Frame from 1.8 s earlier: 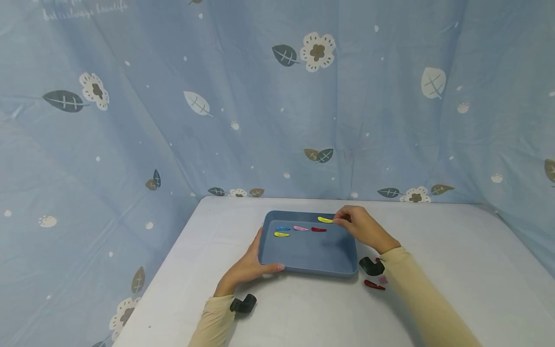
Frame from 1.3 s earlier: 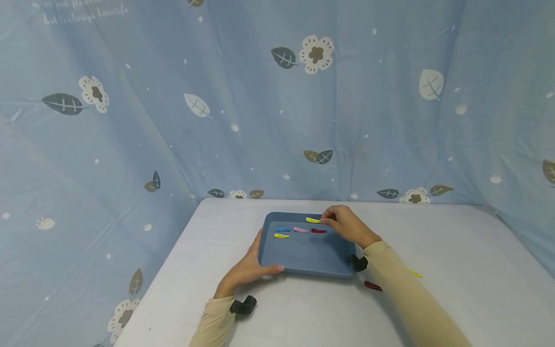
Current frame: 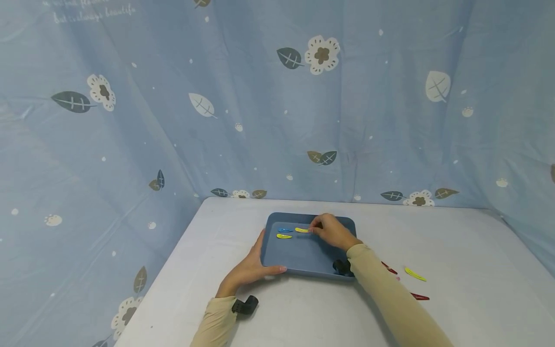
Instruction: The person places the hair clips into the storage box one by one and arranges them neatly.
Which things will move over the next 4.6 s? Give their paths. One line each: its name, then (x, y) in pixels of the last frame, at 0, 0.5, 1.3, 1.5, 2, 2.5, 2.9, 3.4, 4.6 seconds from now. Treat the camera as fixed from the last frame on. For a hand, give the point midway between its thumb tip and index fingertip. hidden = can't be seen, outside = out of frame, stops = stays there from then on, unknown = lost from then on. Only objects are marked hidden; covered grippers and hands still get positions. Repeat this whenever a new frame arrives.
right hand: (308, 233) (308, 236) (307, 240) (307, 240) (307, 241) (308, 240) (310, 236) (322, 223) (385, 234)

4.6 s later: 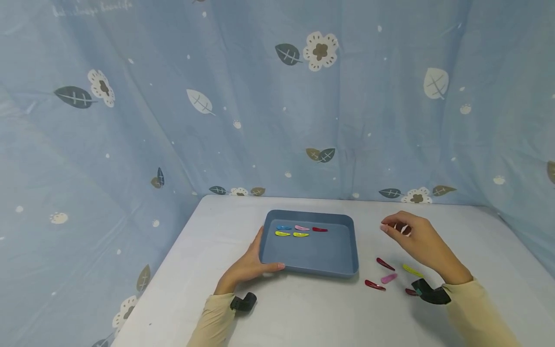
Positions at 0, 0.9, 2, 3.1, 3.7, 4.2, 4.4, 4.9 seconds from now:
yellow hair clip: (412, 271) (412, 271) (411, 271) (411, 270) (410, 268) (409, 264) (406, 262) (396, 251)
right hand: (383, 231) (417, 258) (422, 280) (422, 279) (422, 274) (420, 270) (416, 267) (406, 258)

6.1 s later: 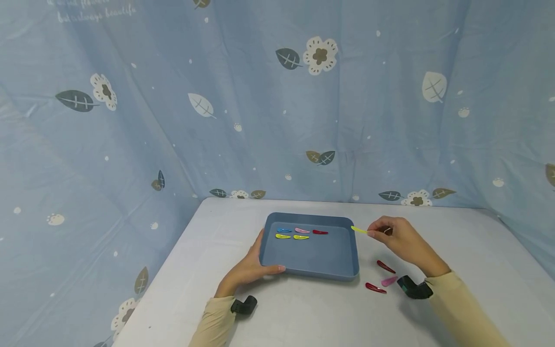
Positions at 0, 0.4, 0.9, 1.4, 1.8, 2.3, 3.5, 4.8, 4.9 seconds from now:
yellow hair clip: (359, 230) (350, 226) (342, 225) (335, 223) (328, 223) (321, 225) (318, 231) (318, 239) (318, 239)
right hand: (368, 236) (360, 231) (349, 229) (342, 226) (336, 227) (328, 228) (324, 234) (323, 241) (323, 241)

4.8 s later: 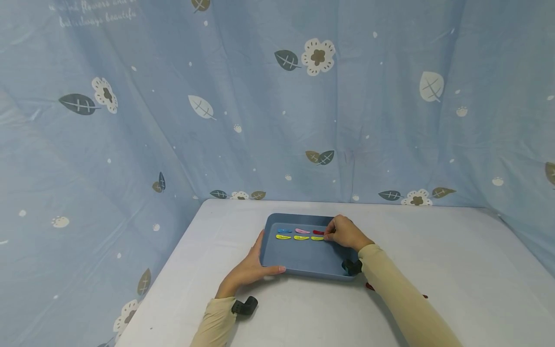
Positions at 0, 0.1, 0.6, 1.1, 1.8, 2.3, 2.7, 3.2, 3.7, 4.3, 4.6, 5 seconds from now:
right hand: (324, 240) (324, 240) (324, 241) (324, 238) (333, 222) (353, 224) (377, 234) (402, 259) (416, 280) (425, 295) (426, 297) (427, 299)

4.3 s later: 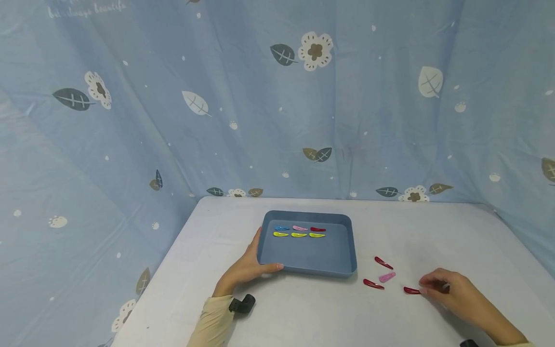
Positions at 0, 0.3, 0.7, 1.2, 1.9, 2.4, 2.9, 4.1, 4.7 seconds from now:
red hair clip: (413, 290) (413, 290) (413, 291) (413, 291) (404, 278) (387, 263) (375, 249) (342, 230) (321, 226)
right hand: (422, 292) (423, 294) (424, 296) (422, 295) (415, 286) (400, 273) (385, 257) (351, 234) (331, 232)

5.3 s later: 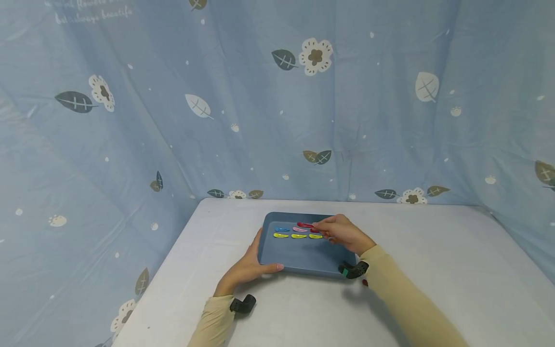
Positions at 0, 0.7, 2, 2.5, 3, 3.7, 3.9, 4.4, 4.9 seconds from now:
red hair clip: (305, 226) (291, 229) (281, 239) (281, 241) stops
right hand: (312, 230) (297, 232) (288, 243) (285, 245) (284, 245) (285, 247) (287, 247) (288, 243) (296, 226)

